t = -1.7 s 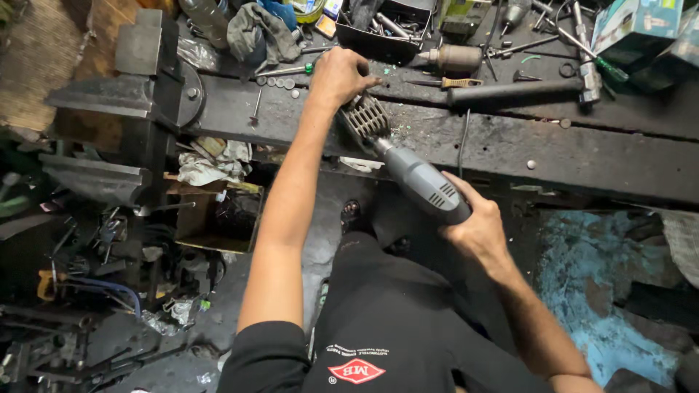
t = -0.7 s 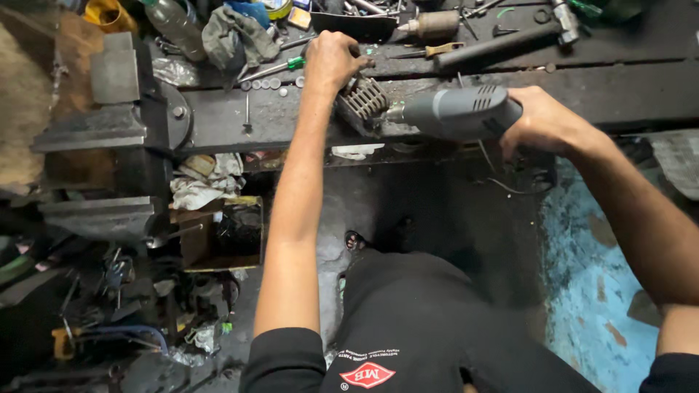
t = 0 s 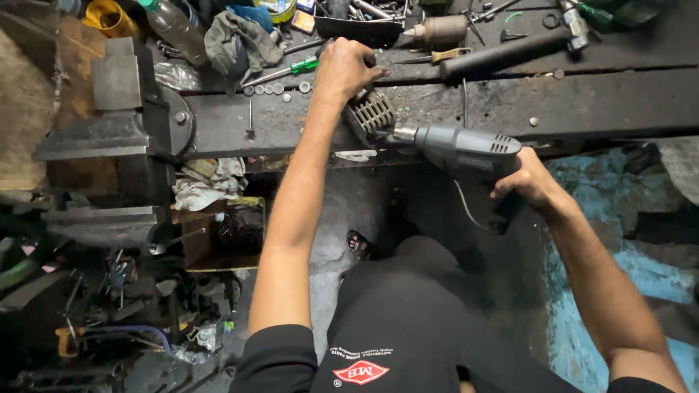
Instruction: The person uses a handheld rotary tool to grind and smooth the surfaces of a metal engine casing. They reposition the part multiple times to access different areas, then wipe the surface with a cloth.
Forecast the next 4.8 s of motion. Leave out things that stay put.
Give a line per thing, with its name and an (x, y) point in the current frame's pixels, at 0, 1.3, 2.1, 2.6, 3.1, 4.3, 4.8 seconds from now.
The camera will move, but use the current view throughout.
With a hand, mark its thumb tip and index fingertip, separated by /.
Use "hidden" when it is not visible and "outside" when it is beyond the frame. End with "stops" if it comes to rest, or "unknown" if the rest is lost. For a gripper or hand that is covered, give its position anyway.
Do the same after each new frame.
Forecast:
grey corded electric drill: (467, 151) (461, 161) (425, 190) (424, 185) (425, 184) (427, 145) (476, 122)
left hand: (388, 72)/(373, 59) (387, 76)/(371, 65) (390, 72)/(374, 64) (389, 69)/(373, 61) (388, 64)/(368, 57) (383, 63)/(366, 51) (379, 61)/(363, 50)
right hand: (500, 193)/(483, 165) (491, 198)/(472, 169) (426, 213)/(436, 180) (419, 202)/(432, 172) (428, 206)/(439, 175) (477, 167)/(448, 119) (522, 160)/(507, 102)

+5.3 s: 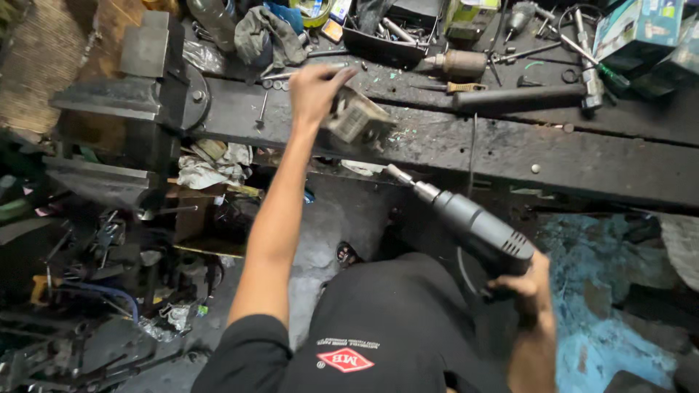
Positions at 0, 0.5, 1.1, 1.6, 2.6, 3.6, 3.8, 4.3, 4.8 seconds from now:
grey corded electric drill: (481, 230) (445, 217) (412, 209) (437, 195) (430, 228) (410, 227) (411, 224) (409, 224) (417, 225)
finned metal engine cylinder head: (358, 117) (362, 125) (367, 128) stops
left hand: (353, 77)/(344, 75) (331, 115)/(328, 117) (354, 100)/(350, 80) stops
right hand: (502, 280)/(500, 245) (460, 260)/(470, 222) (416, 248)/(421, 219) (453, 228)/(448, 206) (432, 263)/(444, 226) (413, 243)/(429, 220) (414, 247)/(425, 219) (412, 256)/(417, 225) (415, 264)/(409, 240)

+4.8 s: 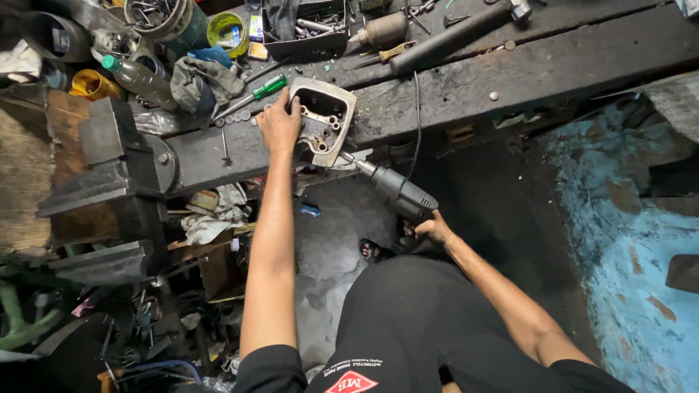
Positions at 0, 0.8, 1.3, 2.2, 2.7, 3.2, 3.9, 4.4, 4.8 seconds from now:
grey corded electric drill: (404, 194) (398, 200) (398, 197) (398, 194) (405, 187) (405, 186) (441, 179) (385, 138) (387, 125)
left hand: (297, 99)/(286, 87) (296, 101)/(285, 91) (295, 100)/(284, 90) (293, 98)/(281, 87) (292, 99)/(282, 84) (293, 99)/(283, 84) (270, 98)/(260, 87) (279, 109)/(278, 106) (270, 116)/(276, 117)
right hand: (416, 231)/(403, 211) (411, 209)/(414, 184) (427, 201)/(418, 182) (407, 229)/(400, 207) (418, 228)/(406, 212) (413, 225)/(406, 214) (457, 218)/(448, 194) (414, 159)/(397, 123) (423, 135)/(393, 104)

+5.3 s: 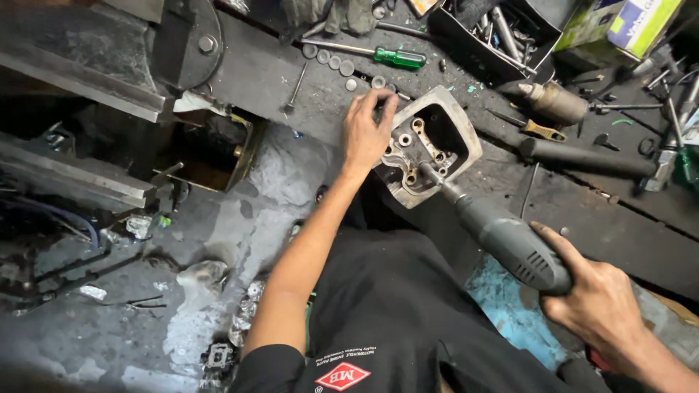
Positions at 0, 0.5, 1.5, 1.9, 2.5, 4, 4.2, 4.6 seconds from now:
grey corded electric drill: (513, 243) (504, 240) (543, 285) (533, 306) (537, 287) (505, 282) (502, 281) (497, 280)
finned metal engine cylinder head: (428, 146) (419, 146) (429, 183) (445, 177) (455, 176) (453, 172) stops
left hand: (394, 100)/(389, 94) (395, 102)/(387, 91) (436, 253)/(417, 227) (437, 133)/(438, 121) (454, 138)/(460, 128) (452, 141)/(458, 135) stops
right hand: (546, 290)/(540, 222) (541, 285)/(535, 222) (545, 316)/(562, 271) (528, 333)/(548, 287) (531, 344)/(558, 293) (499, 347)/(529, 299) (502, 347)/(527, 294) (505, 347)/(523, 293)

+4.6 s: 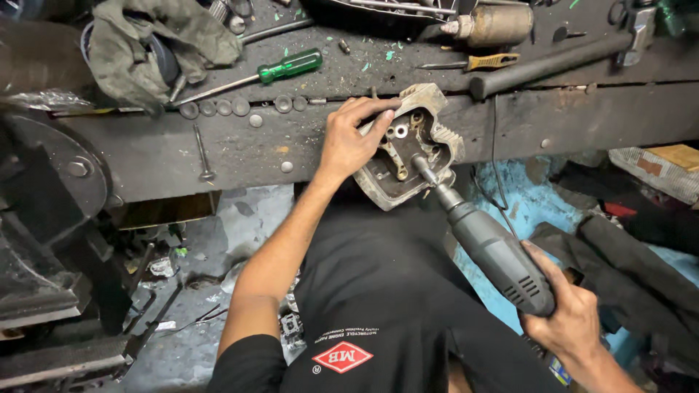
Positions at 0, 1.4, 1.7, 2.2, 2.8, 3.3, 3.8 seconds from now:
grey corded electric drill: (499, 257) (640, 223) (688, 130) (689, 64) outside outside outside
finned metal engine cylinder head: (406, 146) (396, 146) (394, 139) (411, 149) (401, 152) (400, 150) (425, 179)
left hand: (391, 115)/(395, 102) (370, 99)/(366, 87) (367, 94)/(364, 81) (379, 118)/(378, 110) (403, 211)/(405, 194) (361, 209)/(389, 185) (394, 224)/(376, 199)
right hand: (527, 301)/(531, 246) (553, 239)/(626, 222) (597, 147)/(658, 129) (593, 101)/(674, 51) (603, 164)/(630, 151) (470, 157)/(468, 125) (534, 204)/(510, 148)

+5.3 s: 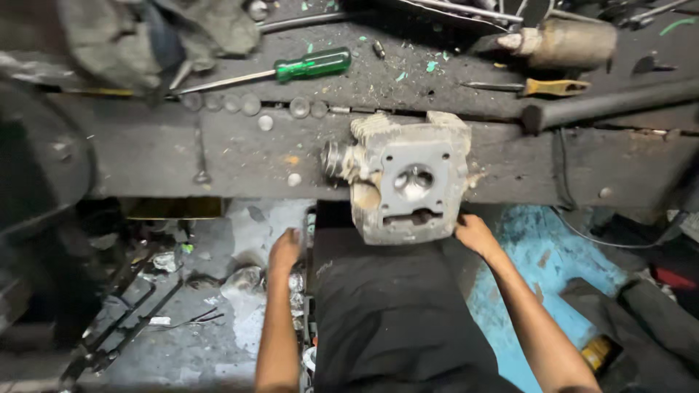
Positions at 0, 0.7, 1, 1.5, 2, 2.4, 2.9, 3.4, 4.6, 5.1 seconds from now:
finned metal engine cylinder head: (408, 178) (408, 178) (408, 178) (408, 178) (408, 178) (408, 178) (405, 191) (411, 179) (375, 125) (364, 152)
left hand: (300, 228)/(297, 232) (308, 231)/(307, 218) (297, 237)/(297, 232) (301, 238)/(302, 231) (306, 241)/(304, 230) (300, 223)/(300, 224) (413, 253)/(413, 243) (412, 225)/(417, 198) (326, 133)/(292, 114) (294, 114)/(287, 88)
right hand: (446, 224)/(447, 218) (442, 219)/(449, 216) (441, 219)/(448, 217) (441, 220)/(448, 218) (441, 222)/(447, 222) (438, 208)/(447, 211) (496, 226)/(488, 218) (527, 233)/(514, 234) (484, 215)/(475, 223) (461, 197)/(460, 184)

